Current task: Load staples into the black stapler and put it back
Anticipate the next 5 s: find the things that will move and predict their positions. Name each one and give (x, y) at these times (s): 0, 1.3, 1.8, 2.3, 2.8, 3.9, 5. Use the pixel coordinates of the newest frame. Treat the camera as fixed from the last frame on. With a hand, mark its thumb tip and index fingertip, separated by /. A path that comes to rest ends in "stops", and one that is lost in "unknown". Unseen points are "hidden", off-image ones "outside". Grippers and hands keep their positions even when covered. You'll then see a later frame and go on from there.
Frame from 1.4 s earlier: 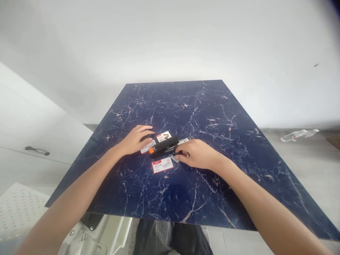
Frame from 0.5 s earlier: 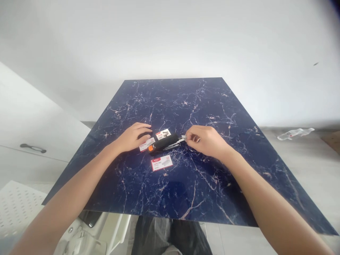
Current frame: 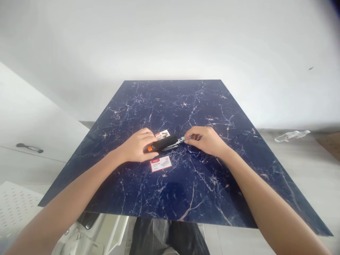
black stapler with orange button: (164, 145) (163, 141) (165, 136) (175, 140) stops
red and white staple box: (160, 164) (160, 164) (160, 164) (160, 164) (167, 154) (166, 149) (165, 148)
left hand: (156, 154)/(159, 143) (154, 147)/(153, 140) (161, 146)/(161, 131) (159, 172)/(171, 163) (166, 164)/(173, 142) (163, 156)/(169, 140) (166, 158)/(168, 141)
right hand: (187, 140)/(186, 140) (175, 157)/(183, 159) (178, 145)/(180, 149) (181, 136)/(186, 145) (178, 138)/(183, 140) (178, 138)/(187, 146) (177, 138)/(186, 146)

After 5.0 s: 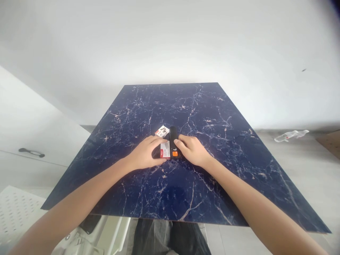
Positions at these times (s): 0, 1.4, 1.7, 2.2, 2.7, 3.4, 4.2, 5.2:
black stapler with orange button: (174, 142) (173, 142) (173, 142) (172, 143) (164, 146) (164, 145) (166, 144) (167, 143)
red and white staple box: (165, 149) (165, 150) (165, 150) (165, 152) (162, 147) (158, 141) (159, 137) (161, 137)
small white box with stapler picture: (163, 132) (165, 134) (165, 134) (165, 133) (166, 135) (167, 137) (167, 136) (173, 135)
left hand: (166, 160)/(168, 142) (165, 166)/(168, 135) (166, 161)/(170, 135) (176, 166)/(171, 132) (155, 159)/(167, 135) (159, 156)/(165, 134) (160, 152)/(159, 133) (152, 142)/(160, 131)
right hand: (176, 140)/(185, 148) (181, 135)/(182, 140) (180, 142)/(172, 128) (179, 143)/(173, 134) (178, 147)/(178, 144) (175, 150)/(172, 135) (174, 149)/(171, 135) (179, 148)/(178, 146)

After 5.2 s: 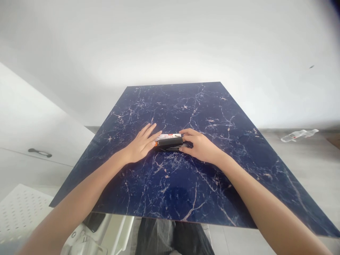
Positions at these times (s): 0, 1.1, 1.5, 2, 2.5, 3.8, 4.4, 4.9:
red and white staple box: hidden hidden (156, 139) (155, 139) (154, 132) stops
silver strip of staples: hidden (190, 145) (192, 138) (189, 140) hidden hidden hidden hidden
left hand: (155, 142)/(162, 131) (158, 149)/(163, 140) (156, 151)/(158, 140) (152, 141)/(157, 137) (150, 133)/(152, 129) (158, 148)/(160, 142) (155, 136)/(156, 133) (159, 144)/(160, 137)
right hand: (181, 148)/(180, 146) (190, 147)/(189, 147) (193, 135)/(190, 135) (193, 141)/(189, 140) (190, 145)/(185, 146) (187, 134)/(182, 133) (190, 141)/(187, 137) (184, 138)/(183, 132)

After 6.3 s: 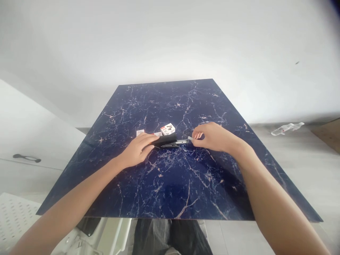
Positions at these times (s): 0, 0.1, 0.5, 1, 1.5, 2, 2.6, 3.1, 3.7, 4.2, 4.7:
black stapler with orange button: (164, 141) (166, 142) (168, 143) (164, 143) (164, 140) (163, 138) (170, 137) (168, 137) (167, 138) (169, 136) (169, 135)
red and white staple box: (140, 133) (140, 133) (140, 133) (140, 133) (140, 133) (142, 142) (157, 140) (158, 136) (156, 141) (160, 144) (162, 145)
silver strip of staples: (190, 139) (186, 141) (184, 146) hidden hidden hidden hidden hidden hidden hidden hidden
left hand: (153, 146)/(160, 137) (153, 147)/(161, 139) (155, 148)/(163, 139) (158, 151)/(159, 141) (160, 149)/(160, 140) (148, 147)/(150, 127) (157, 147)/(161, 132) (161, 146)/(162, 135) (159, 151)/(162, 134) (157, 126)/(163, 118) (159, 137)/(167, 129)
right hand: (194, 141)/(193, 141) (191, 142)/(189, 142) (188, 146)/(187, 146) (181, 146)/(184, 150) (171, 150)/(177, 150) (163, 150)/(171, 127) (165, 153)/(169, 124) (167, 154)/(168, 125) (167, 154)/(167, 126) (169, 146)/(172, 124) (169, 148)/(170, 127)

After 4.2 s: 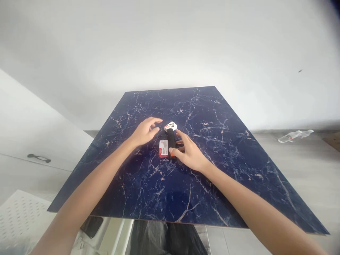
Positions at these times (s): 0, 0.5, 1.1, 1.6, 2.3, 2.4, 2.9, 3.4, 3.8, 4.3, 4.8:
black stapler with orange button: (172, 141) (172, 140) (210, 124) (245, 120) (241, 123) (241, 123) (241, 123) (241, 123) (241, 123) (241, 123) (235, 120)
red and white staple box: (164, 149) (165, 150) (202, 128) (231, 126) (231, 130) (231, 130) (231, 130) (231, 130) (231, 130) (231, 130) (225, 129)
small white box with stapler picture: (171, 127) (165, 136) (204, 122) (232, 120) (225, 120) (225, 120) (225, 120) (225, 120) (225, 120) (225, 120) (220, 120)
left hand: (161, 131)/(167, 124) (162, 142)/(170, 135) (204, 143)/(210, 115) (236, 137)/(234, 109) (174, 154)/(181, 141) (175, 158)/(184, 144) (181, 158)/(188, 143) (183, 158)/(187, 141) (183, 158)/(187, 140) (175, 145)/(176, 140) (110, 127)/(109, 120)
right hand: (171, 150)/(175, 130) (172, 152)/(173, 132) (209, 130)/(212, 118) (244, 120)/(257, 112) (163, 164)/(161, 135) (164, 168)/(159, 137) (166, 161)/(159, 141) (166, 161)/(159, 143) (167, 161)/(159, 142) (178, 144)/(167, 133) (227, 123)/(232, 124)

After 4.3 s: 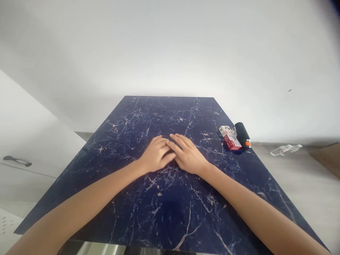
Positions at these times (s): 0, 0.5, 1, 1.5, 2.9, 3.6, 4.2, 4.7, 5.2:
black stapler with orange button: (243, 136) (235, 131) (129, 126) (112, 133) (118, 132) (112, 133) stops
red and white staple box: (232, 142) (225, 140) (121, 138) (102, 138) (103, 139) hidden hidden hidden hidden
small white box with stapler picture: (226, 131) (220, 130) (123, 127) (109, 126) stops
left hand: (175, 155)/(176, 149) (105, 131)/(104, 124) (108, 132)/(111, 126) (110, 142)/(110, 130) (112, 141)/(113, 132) (109, 138)/(109, 129) stops
right hand: (178, 154)/(167, 141) (228, 134)/(232, 135) (122, 131)/(131, 128) (119, 120)/(119, 125) (126, 119)/(125, 127) (132, 131)/(123, 129) (137, 125)/(132, 127) (138, 123)/(135, 125) (136, 124)/(131, 123)

